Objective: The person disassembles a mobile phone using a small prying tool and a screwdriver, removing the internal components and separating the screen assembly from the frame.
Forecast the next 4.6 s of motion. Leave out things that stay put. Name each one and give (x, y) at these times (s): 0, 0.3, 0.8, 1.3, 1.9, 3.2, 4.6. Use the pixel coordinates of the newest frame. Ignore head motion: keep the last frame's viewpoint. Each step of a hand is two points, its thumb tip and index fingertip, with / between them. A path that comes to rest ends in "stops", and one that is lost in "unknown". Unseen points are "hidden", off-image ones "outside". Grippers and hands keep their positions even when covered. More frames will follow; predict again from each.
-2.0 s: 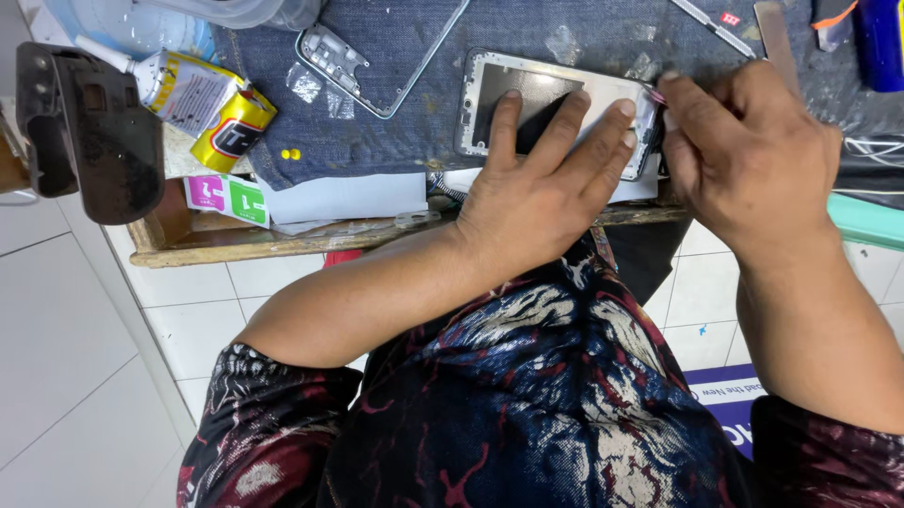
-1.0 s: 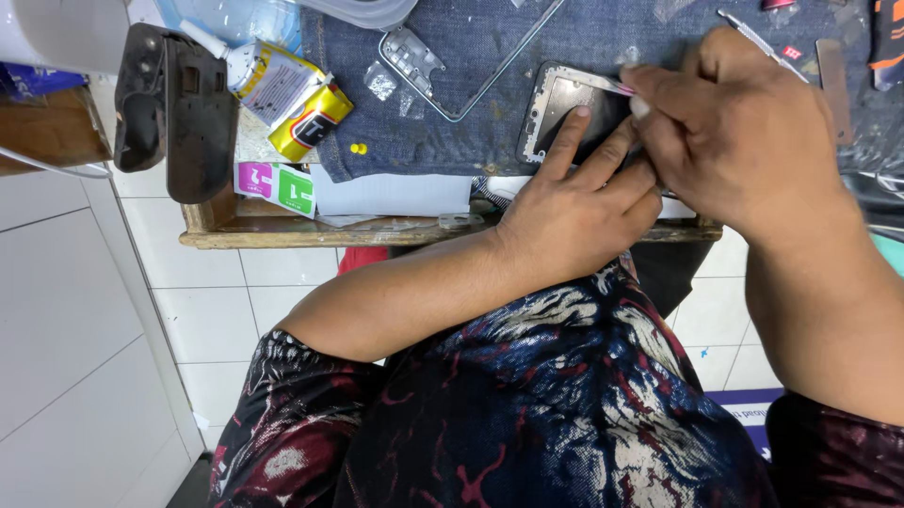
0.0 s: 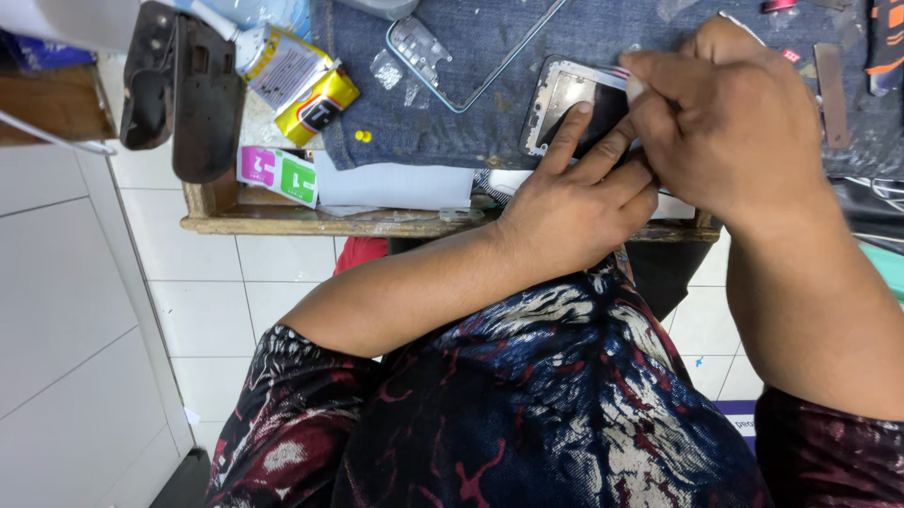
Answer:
phone screen assembly with metal backplate: (605, 120) (601, 117) (602, 118) (607, 125) (603, 127) (601, 105) (600, 97)
small pink-handled prying tool: (619, 72) (608, 63) (604, 63) (661, 84) (721, 106) (713, 137) (706, 60)
left hand: (628, 206)/(623, 197) (625, 203)/(624, 196) (623, 202)/(627, 193) (614, 200)/(635, 174) (582, 184)/(603, 142) (613, 170)/(658, 122) (610, 176)/(658, 128)
right hand: (645, 87)/(632, 65) (641, 90)/(623, 58) (634, 85)/(616, 52) (726, 65)/(711, 40) (746, 114)/(755, 95) (722, 186)/(721, 142) (711, 140)/(722, 83)

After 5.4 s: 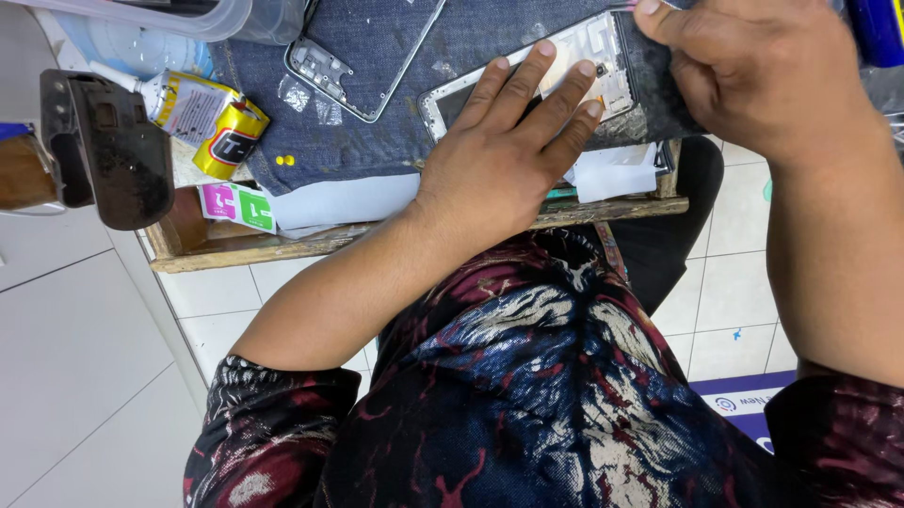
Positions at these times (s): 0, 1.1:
small pink-handled prying tool: (624, 7) (635, 23)
right hand: (704, 37)/(663, 15) (681, 90)/(650, 43)

